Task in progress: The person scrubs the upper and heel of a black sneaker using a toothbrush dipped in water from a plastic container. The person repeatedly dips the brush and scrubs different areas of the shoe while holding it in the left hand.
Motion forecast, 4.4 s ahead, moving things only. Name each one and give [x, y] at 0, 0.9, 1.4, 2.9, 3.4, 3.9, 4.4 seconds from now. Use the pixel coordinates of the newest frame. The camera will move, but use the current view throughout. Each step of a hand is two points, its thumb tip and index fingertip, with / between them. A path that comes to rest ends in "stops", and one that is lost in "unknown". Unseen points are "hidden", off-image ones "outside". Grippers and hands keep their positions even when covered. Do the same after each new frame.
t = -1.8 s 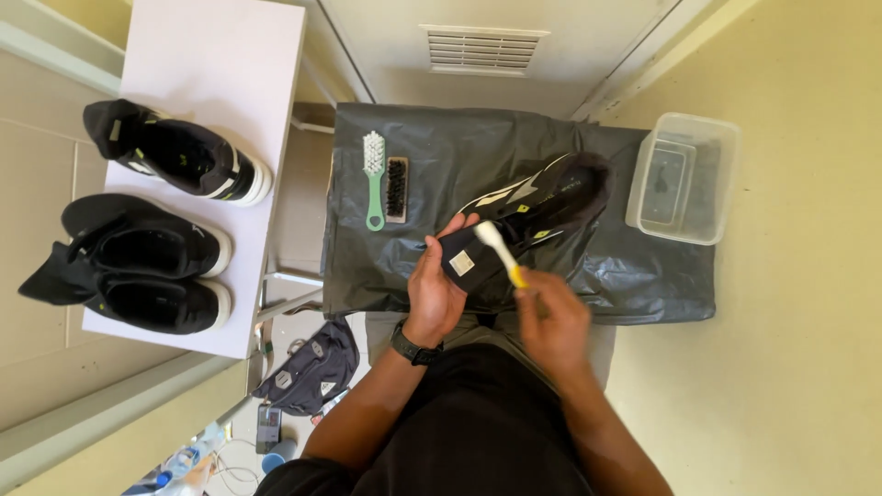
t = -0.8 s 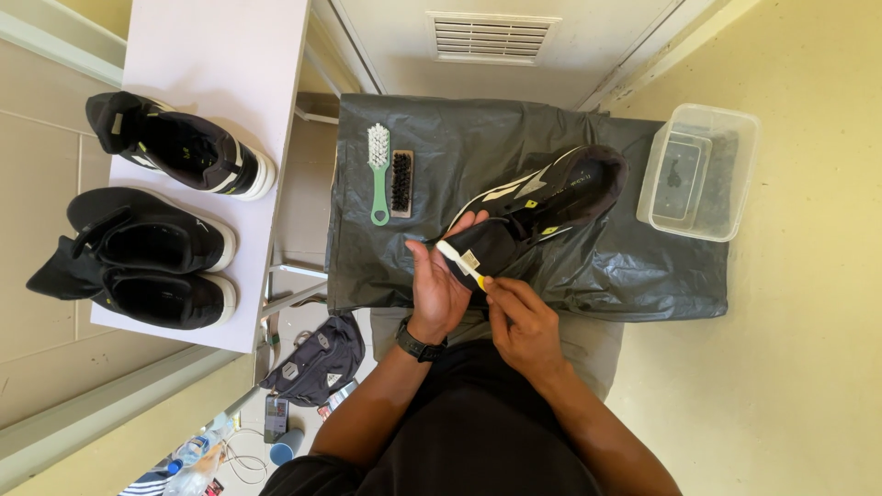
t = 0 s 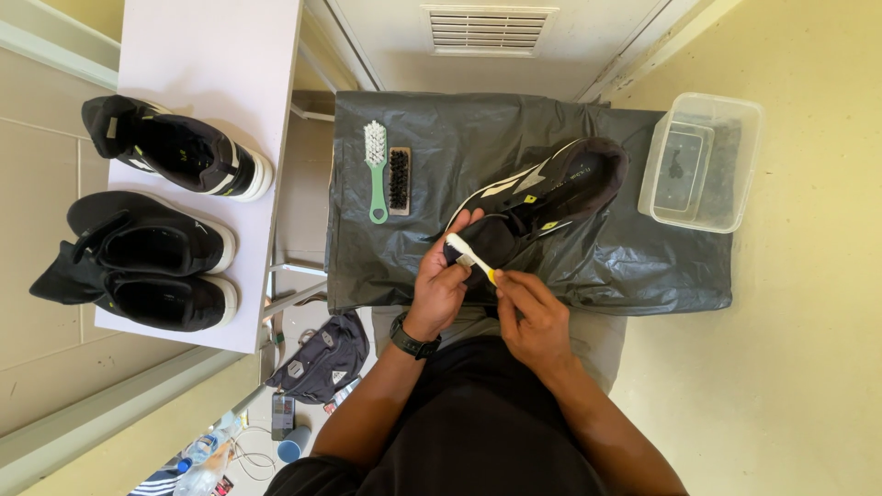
white and yellow toothbrush: [478, 262] [475, 269] [494, 259] [660, 194] [683, 156] [670, 180] [512, 256]
left hand: [471, 270]/[464, 211] [467, 286]/[462, 210] [466, 285]/[459, 212] [460, 257]/[464, 214] [444, 238]/[464, 214] stops
right hand: [501, 286]/[492, 276] [501, 294]/[489, 285] [511, 286]/[501, 280] [671, 236]/[667, 223] [699, 188]/[689, 178] [683, 222]/[676, 207] [531, 284]/[523, 273]

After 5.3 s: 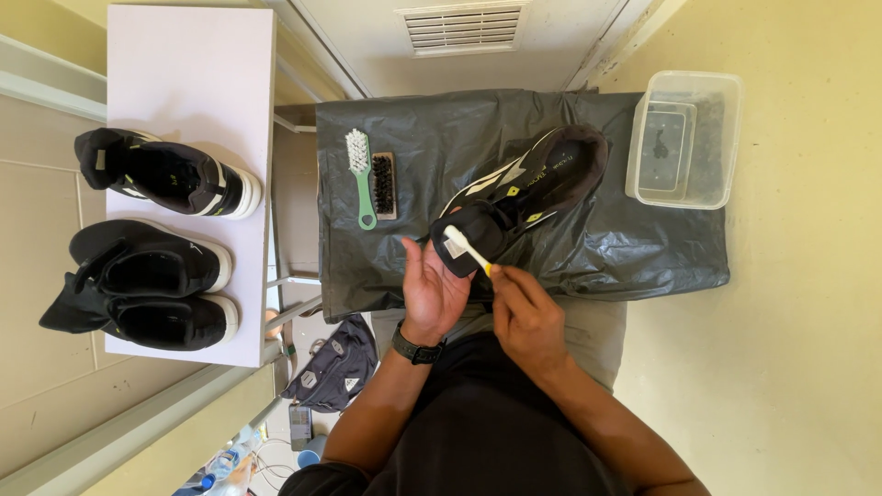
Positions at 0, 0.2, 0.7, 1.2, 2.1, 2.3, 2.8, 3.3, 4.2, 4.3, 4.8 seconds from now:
white and yellow toothbrush: [477, 256] [476, 251] [488, 288] [466, 237] [498, 275] [518, 263] [691, 155] [663, 129] [511, 259] [517, 256] [485, 278]
left hand: [401, 236]/[457, 211] [401, 238]/[458, 212] [405, 233]/[455, 210] [395, 240]/[463, 209] [435, 239]/[457, 221] [433, 238]/[456, 220] [449, 236]/[461, 218] [441, 233]/[460, 219] [430, 239]/[451, 219] stops
right hand: [500, 281]/[490, 271] [496, 277]/[486, 265] [520, 308]/[505, 298] [498, 262]/[484, 249] [529, 294]/[517, 289] [545, 286]/[532, 281] [699, 195]/[704, 179] [677, 160]/[670, 150] [534, 285]/[525, 276] [538, 282]/[527, 274] [508, 301]/[495, 293]

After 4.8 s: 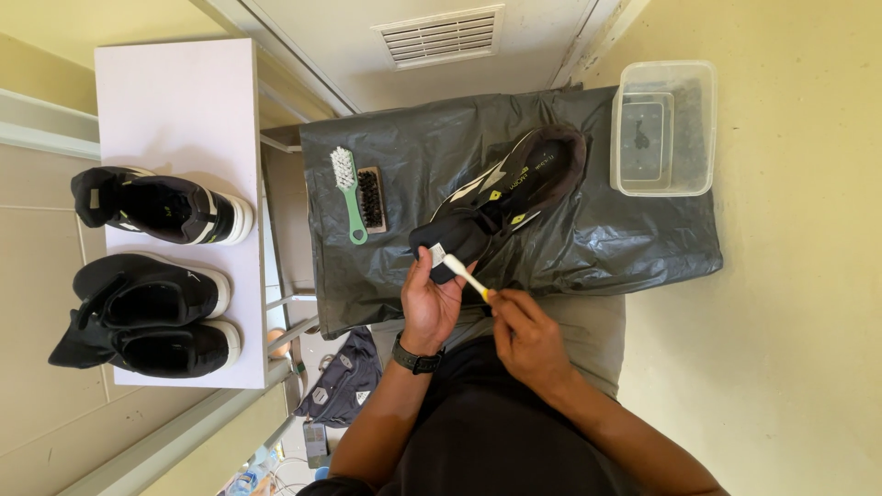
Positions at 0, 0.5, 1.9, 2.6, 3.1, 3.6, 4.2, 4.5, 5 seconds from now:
white and yellow toothbrush: [474, 282] [513, 264] [502, 267] [487, 277] [494, 274] [504, 266] [475, 292] [488, 263] [471, 273]
right hand: [498, 303]/[485, 296] [531, 289]/[522, 280] [526, 286]/[515, 282] [510, 293]/[499, 289] [516, 292]/[506, 287] [524, 285]/[515, 281] [501, 306]/[488, 303] [510, 283]/[499, 276] [490, 295]/[479, 288]

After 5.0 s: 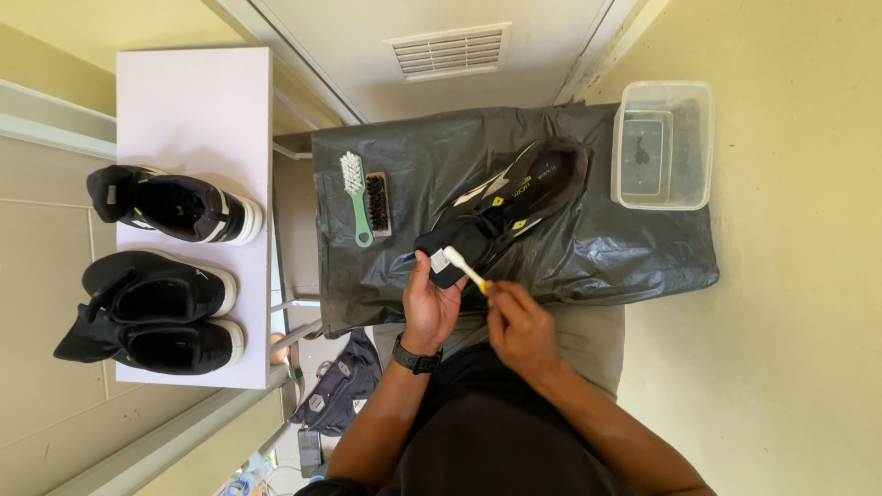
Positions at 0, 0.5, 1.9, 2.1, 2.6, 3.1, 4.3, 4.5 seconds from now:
white and yellow toothbrush: [474, 276] [493, 259] [469, 278] [453, 297] [506, 267] [465, 298] [463, 301] [474, 289]
right hand: [492, 297]/[481, 290] [513, 282]/[502, 275] [491, 304]/[479, 298] [477, 315]/[465, 312] [526, 292]/[516, 282] [489, 318]/[477, 313] [488, 318]/[475, 312] [499, 306]/[488, 302]

